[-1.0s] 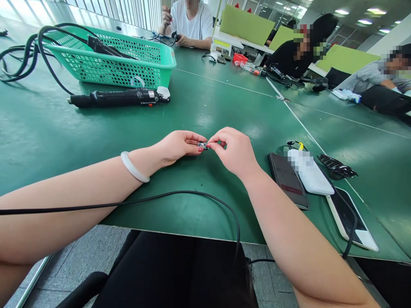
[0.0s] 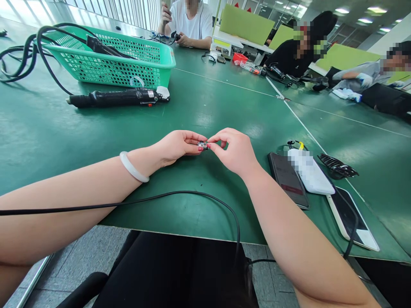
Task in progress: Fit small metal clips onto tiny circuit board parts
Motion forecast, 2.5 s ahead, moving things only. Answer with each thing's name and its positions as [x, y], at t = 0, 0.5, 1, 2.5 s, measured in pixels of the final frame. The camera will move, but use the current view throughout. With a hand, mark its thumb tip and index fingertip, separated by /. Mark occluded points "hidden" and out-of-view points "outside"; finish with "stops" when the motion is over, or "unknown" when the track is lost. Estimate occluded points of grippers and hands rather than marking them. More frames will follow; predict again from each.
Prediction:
tiny blue circuit board part: [202, 145] [202, 145] [203, 145] [196, 139]
left hand: [206, 150]/[208, 142] [206, 151]/[208, 140] [206, 151]/[208, 140] [197, 138]/[203, 137]
right hand: [210, 144]/[208, 145] [208, 147]/[206, 145] [208, 149]/[206, 146] [200, 142]/[201, 135]

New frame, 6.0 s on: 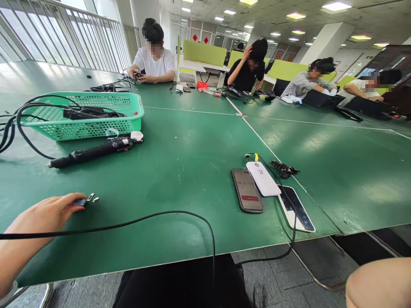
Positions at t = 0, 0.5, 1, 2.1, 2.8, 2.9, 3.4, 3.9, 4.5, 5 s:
tiny blue circuit board part: [81, 203] [85, 202] [72, 195] [172, 163] [170, 164] [169, 164] [171, 166] [175, 169] stops
left hand: [81, 202]/[84, 199] [79, 202]/[88, 198] [74, 194]/[80, 193] [172, 160]/[174, 159] [171, 161]/[174, 158] [172, 162]/[174, 159] [174, 166]/[177, 160] [181, 172]/[182, 164] stops

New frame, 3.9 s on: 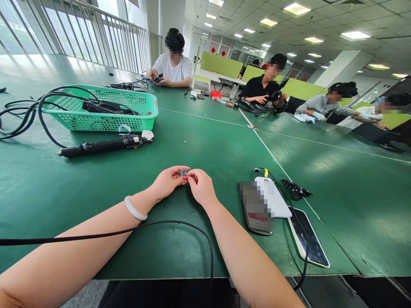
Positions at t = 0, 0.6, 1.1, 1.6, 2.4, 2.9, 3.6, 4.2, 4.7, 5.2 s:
tiny blue circuit board part: [183, 174] [184, 173] [184, 173] [186, 174] [174, 166] [179, 169] [180, 169] [184, 174] stops
left hand: [189, 178]/[190, 169] [188, 178]/[191, 167] [188, 177]/[190, 167] [188, 181]/[191, 168] [179, 169]/[180, 162] [181, 167]/[183, 164] [182, 169]/[180, 164] [186, 177]/[186, 170] [187, 178]/[188, 173] [187, 176]/[186, 170]

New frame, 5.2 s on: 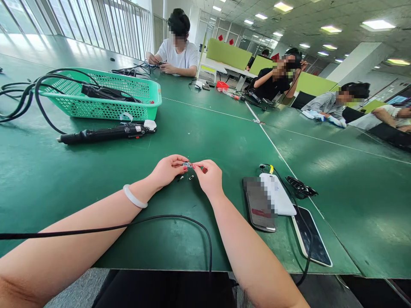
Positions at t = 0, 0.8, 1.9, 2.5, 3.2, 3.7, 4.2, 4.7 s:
tiny blue circuit board part: [187, 164] [188, 166] [182, 158] [189, 167] [191, 177] [182, 159] [184, 163] [188, 165]
small metal clip: [181, 178] [181, 178] [181, 178] [181, 178] hidden hidden [188, 171] [191, 165]
left hand: [190, 168]/[189, 162] [190, 169]/[189, 163] [182, 160]/[183, 156] [190, 167]/[192, 165] [194, 174]/[197, 177] [184, 159]/[183, 156] [185, 162]/[185, 159] [191, 166]/[189, 164]
right hand: [195, 165]/[191, 166] [195, 165]/[191, 166] [190, 169]/[186, 170] [196, 166]/[190, 169] [196, 169]/[188, 175] [181, 184]/[178, 181] [189, 171]/[186, 173] [194, 165]/[192, 166]

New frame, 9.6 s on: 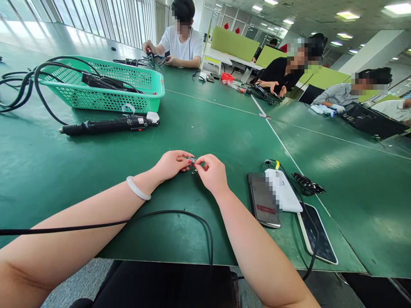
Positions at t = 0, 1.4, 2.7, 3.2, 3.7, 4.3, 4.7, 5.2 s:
right hand: [197, 164]/[195, 165] [198, 162]/[198, 167] [198, 164]/[200, 163] [189, 170]/[190, 171] [196, 166]/[194, 169] [199, 166]/[195, 167] [202, 167]/[199, 166] [202, 161]/[198, 163]

